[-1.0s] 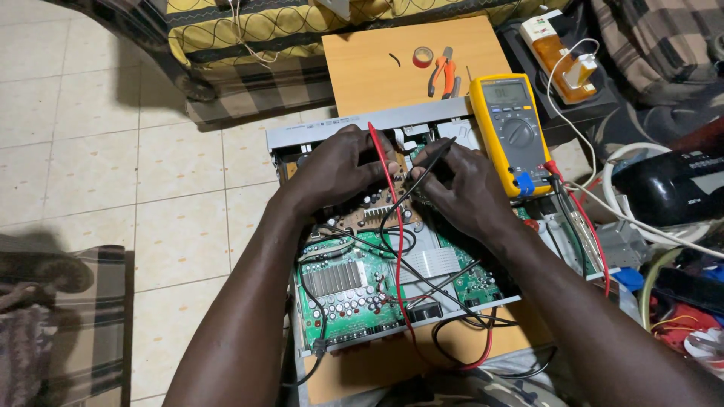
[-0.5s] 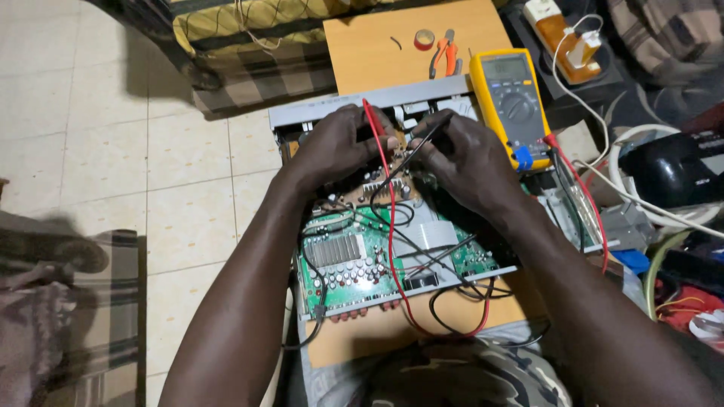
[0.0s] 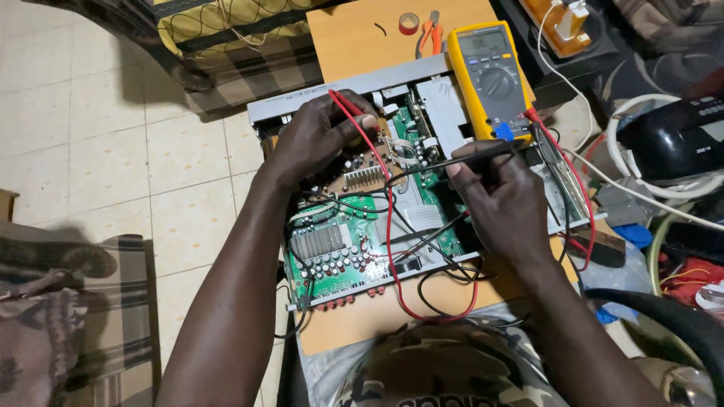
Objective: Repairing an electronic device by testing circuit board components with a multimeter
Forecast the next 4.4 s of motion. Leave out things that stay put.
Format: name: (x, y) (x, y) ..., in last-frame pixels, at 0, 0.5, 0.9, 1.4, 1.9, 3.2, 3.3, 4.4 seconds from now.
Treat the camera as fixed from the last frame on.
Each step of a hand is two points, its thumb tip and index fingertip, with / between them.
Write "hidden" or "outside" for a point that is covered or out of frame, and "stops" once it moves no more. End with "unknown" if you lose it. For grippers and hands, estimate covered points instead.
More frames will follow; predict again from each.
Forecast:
red multimeter probe with lead: (353, 109) (351, 110) (353, 109) (351, 109) (335, 114) (324, 125) (322, 127) (337, 132)
black multimeter probe with lead: (489, 153) (465, 156) (463, 161) (464, 162) (469, 159) (466, 162) (466, 162) (448, 171)
left hand: (378, 123)/(380, 117) (376, 125)/(375, 118) (378, 125)/(377, 118) (371, 114)/(370, 120) (356, 118)/(357, 118) (350, 133)/(347, 131) (343, 135)/(344, 135) (362, 145)/(356, 145)
right hand: (457, 164)/(458, 157) (445, 164)/(457, 162) (443, 168)/(446, 158) (444, 177)/(445, 172) (452, 170)/(450, 164) (454, 161)/(448, 162) (459, 160)/(455, 158) (439, 174)/(435, 171)

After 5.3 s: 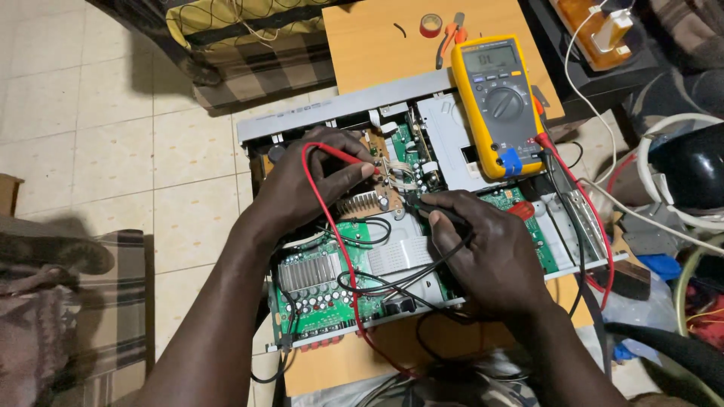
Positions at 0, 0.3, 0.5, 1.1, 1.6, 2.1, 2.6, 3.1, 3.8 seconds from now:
red multimeter probe with lead: (346, 158) (354, 159) (355, 158) (361, 165) stops
black multimeter probe with lead: (437, 211) (433, 211) (434, 197) (427, 208) (425, 211) (424, 208) stops
right hand: (435, 218)/(424, 199) (430, 217)/(420, 198) (435, 201)/(422, 189) (428, 212)/(418, 204) (427, 216)/(415, 209) (424, 210)/(414, 206) (424, 211)/(413, 204) (423, 212)/(414, 201) (423, 222)/(413, 213)

